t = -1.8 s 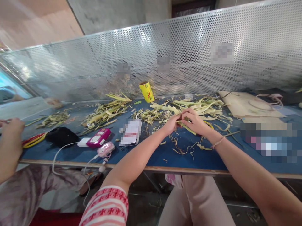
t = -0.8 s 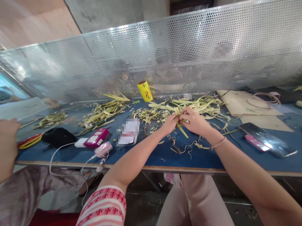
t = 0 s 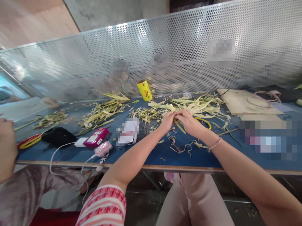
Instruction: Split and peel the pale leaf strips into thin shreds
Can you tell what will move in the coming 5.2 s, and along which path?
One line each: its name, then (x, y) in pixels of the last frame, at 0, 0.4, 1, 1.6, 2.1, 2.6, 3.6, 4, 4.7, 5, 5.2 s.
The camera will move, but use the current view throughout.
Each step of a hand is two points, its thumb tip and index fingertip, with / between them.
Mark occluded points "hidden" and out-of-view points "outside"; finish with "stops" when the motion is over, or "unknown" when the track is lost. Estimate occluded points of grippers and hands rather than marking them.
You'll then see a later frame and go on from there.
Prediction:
pale green leaf strip piece: (176, 120) (176, 120) (174, 116) (176, 113) (179, 113) (179, 113) (183, 112) (179, 111) (184, 113) (179, 111) (178, 111)
left hand: (177, 111)/(174, 118) (178, 111)/(176, 116) (172, 108)/(172, 113) (172, 106)/(175, 111) (177, 108)/(177, 115) (175, 108)/(173, 116) (185, 114)/(181, 120) (172, 106)/(173, 114) (182, 110)/(179, 118) (171, 105)/(171, 113) (170, 104)/(170, 112)
right hand: (182, 120)/(173, 120) (182, 115)/(174, 117) (182, 114)/(181, 116) (178, 113)/(180, 114) (181, 112)/(182, 111) (184, 111)/(184, 112) (183, 109)/(186, 115) (183, 108)/(184, 112) (187, 107)/(190, 110) (185, 107)/(192, 112) (185, 108)/(189, 112)

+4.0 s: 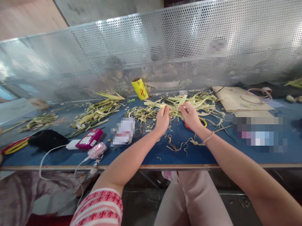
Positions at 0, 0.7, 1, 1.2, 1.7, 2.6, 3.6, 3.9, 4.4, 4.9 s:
left hand: (168, 105)/(169, 113) (177, 109)/(174, 116) (167, 103)/(167, 111) (166, 102)/(166, 111) (172, 104)/(171, 113) (172, 104)/(171, 111) (165, 104)/(167, 110) (168, 106)/(169, 112) (175, 106)/(173, 113) (174, 109)/(174, 110)
right hand: (179, 107)/(180, 110) (183, 105)/(186, 108) (181, 105)/(188, 110) (180, 106)/(185, 110) (183, 103)/(186, 107) (184, 101)/(187, 105) (175, 107)/(177, 114) (174, 110)/(179, 115) (177, 111)/(179, 113) unknown

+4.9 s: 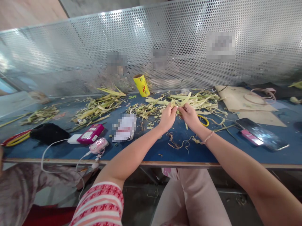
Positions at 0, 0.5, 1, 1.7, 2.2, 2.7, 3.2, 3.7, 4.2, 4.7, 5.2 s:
pale green leaf strip piece: (178, 108) (174, 107) (177, 108) (182, 108) (184, 111) (182, 109) (174, 107) (174, 108) (176, 106) (177, 108) (175, 115)
left hand: (176, 106)/(177, 108) (171, 102)/(172, 107) (176, 107)/(174, 110) (180, 111)/(182, 108) (184, 111)/(184, 112) (182, 110)/(182, 113) (174, 103)/(175, 109) (170, 104)/(172, 106) (172, 102)/(173, 107) (178, 106)/(178, 109) (174, 116)/(178, 112)

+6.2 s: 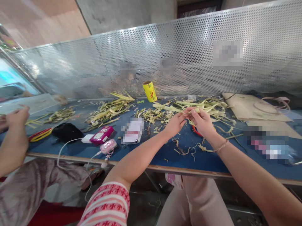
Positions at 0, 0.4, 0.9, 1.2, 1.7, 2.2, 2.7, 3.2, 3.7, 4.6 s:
left hand: (187, 121)/(190, 117) (184, 119)/(187, 116) (183, 118)/(184, 117) (183, 117)/(183, 119) (185, 116)/(186, 118) (183, 116)/(186, 116) (184, 117)/(186, 116) (185, 117)/(183, 115) (182, 113)/(178, 110) (186, 122)/(189, 123)
right hand: (192, 110)/(187, 111) (193, 109)/(188, 109) (190, 113)/(185, 111) (187, 115)/(183, 113) (186, 116)/(184, 116) (189, 110)/(185, 113) (189, 113)/(186, 113) (187, 118)/(185, 118) (191, 112)/(191, 105) (186, 119)/(177, 117)

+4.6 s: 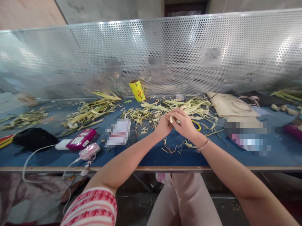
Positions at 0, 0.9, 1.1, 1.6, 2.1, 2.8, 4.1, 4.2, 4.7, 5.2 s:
pale green leaf strip piece: (172, 119) (173, 114) (172, 115) (168, 116) (167, 114) (171, 114) (172, 115) (172, 116) (173, 118) (176, 116)
left hand: (173, 121)/(175, 122) (174, 118)/(176, 122) (174, 120)/(178, 121) (171, 115)/(171, 116) (169, 112)/(166, 110) (175, 120)/(174, 117) (172, 120)/(172, 122) (174, 122)/(172, 123) (173, 114)/(173, 123) (175, 118)/(172, 124)
right hand: (171, 119)/(163, 116) (174, 114)/(171, 108) (170, 116)/(169, 115) (172, 118)/(168, 118) (174, 121)/(166, 121) (172, 114)/(176, 115) (174, 114)/(172, 111) (174, 115)/(170, 112) (176, 113)/(171, 111) (174, 112)/(171, 114)

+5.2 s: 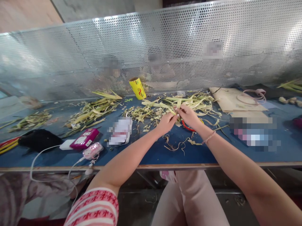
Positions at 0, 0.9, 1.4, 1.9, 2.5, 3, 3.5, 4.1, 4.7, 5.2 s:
left hand: (178, 115)/(174, 121) (172, 113)/(173, 111) (181, 116)/(178, 111) (183, 118)/(180, 113) (181, 117)/(179, 111) (180, 114)/(178, 111) (181, 116)/(180, 111) (180, 116)/(179, 111) stops
right hand: (176, 108)/(173, 110) (173, 109)/(169, 113) (176, 108)/(173, 105) (179, 107)/(176, 106) (178, 107)/(175, 105) (178, 104)/(172, 108) (177, 109)/(176, 106) (178, 109)/(177, 108) (179, 105)/(172, 109) (178, 107)/(177, 101)

